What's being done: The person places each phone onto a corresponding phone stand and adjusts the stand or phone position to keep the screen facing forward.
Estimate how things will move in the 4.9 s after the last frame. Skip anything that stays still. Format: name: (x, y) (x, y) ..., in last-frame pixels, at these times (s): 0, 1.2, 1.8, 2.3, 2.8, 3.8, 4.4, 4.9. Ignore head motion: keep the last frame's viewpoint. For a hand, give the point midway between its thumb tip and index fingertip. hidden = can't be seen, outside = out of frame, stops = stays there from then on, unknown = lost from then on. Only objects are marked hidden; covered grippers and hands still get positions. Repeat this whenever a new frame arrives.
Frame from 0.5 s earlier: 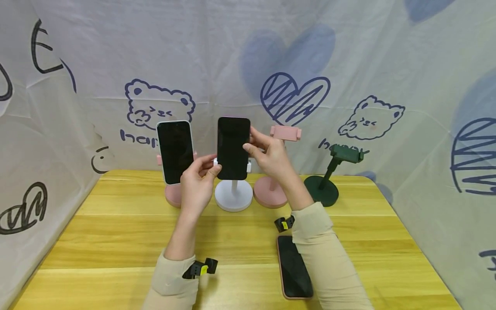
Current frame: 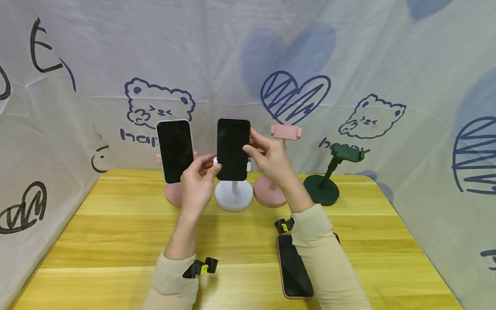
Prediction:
pink phone stand: (272, 186) (272, 186) (272, 186) (272, 186) (272, 186) (272, 186) (278, 175) (277, 181)
right hand: (246, 139) (244, 146) (244, 147) (244, 147) (244, 145) (281, 154) (276, 156) (276, 164)

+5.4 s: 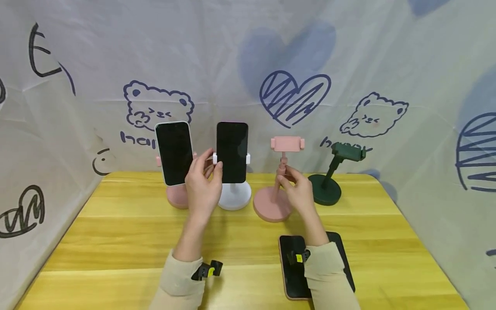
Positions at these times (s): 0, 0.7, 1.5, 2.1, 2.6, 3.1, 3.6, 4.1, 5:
left hand: (218, 156) (267, 142) (272, 138) (273, 143) (274, 150) (275, 158) stops
right hand: (278, 171) (277, 171) (276, 171) (276, 172) (276, 172) (277, 173) (276, 173) (277, 174) (284, 212)

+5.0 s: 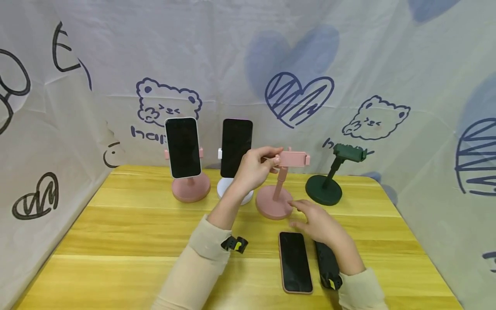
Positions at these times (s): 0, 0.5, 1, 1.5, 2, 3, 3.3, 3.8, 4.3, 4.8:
pink phone stand: (279, 185) (279, 186) (280, 184) (280, 184) (278, 184) (283, 171) (284, 170) (286, 162) stops
phone in pink case: (295, 262) (295, 262) (297, 262) (293, 247) (289, 230) (299, 183) (299, 181) (303, 180) (296, 180) (295, 175)
left hand: (278, 154) (277, 154) (277, 154) (278, 155) (277, 154) (277, 155) (278, 154) (271, 164) (273, 183) (272, 179)
right hand: (285, 210) (283, 239) (286, 242) (283, 228) (284, 213) (308, 169) (308, 167) (310, 166) (305, 168) (304, 163)

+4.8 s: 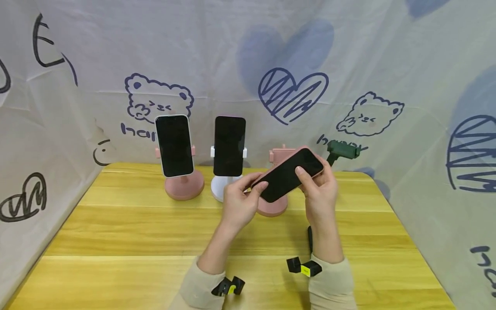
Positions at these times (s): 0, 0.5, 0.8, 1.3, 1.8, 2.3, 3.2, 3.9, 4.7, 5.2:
pink phone stand: (279, 158) (279, 158) (279, 158) (279, 158) (274, 179) stops
phone in pink case: (288, 175) (286, 158) (291, 151) (317, 133) (315, 132) (307, 128) (298, 127) stops
left hand: (265, 178) (263, 168) (266, 161) (266, 155) stops
right hand: (298, 161) (287, 162) (293, 154) (314, 138) (314, 137) (307, 133) (297, 132) stops

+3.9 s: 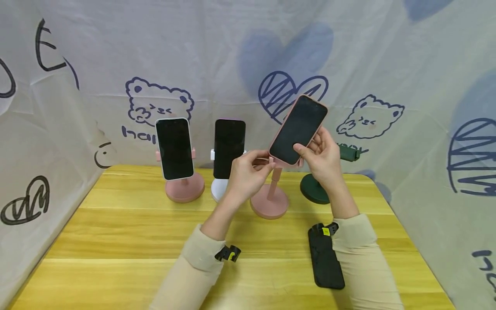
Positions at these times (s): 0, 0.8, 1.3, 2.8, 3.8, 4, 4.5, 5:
phone in pink case: (298, 130) (299, 132) (297, 133) (288, 138) (290, 140) stops
right hand: (296, 136) (296, 138) (295, 138) (295, 124) (295, 127) (295, 128) stops

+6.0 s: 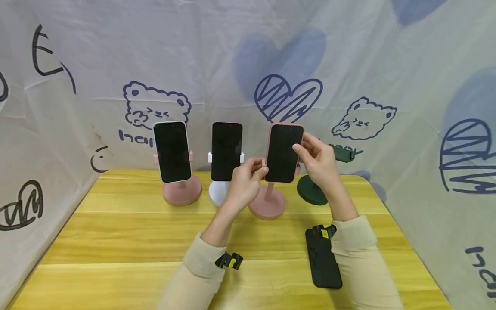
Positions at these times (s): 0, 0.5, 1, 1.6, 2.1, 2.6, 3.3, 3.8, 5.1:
dark green phone stand: (312, 188) (312, 188) (312, 188) (312, 188) (312, 188) (312, 188) (324, 179) (325, 184) (322, 208)
right hand: (289, 140) (288, 145) (287, 148) (293, 146) (312, 164) (328, 171) (320, 163) (319, 168) (314, 181)

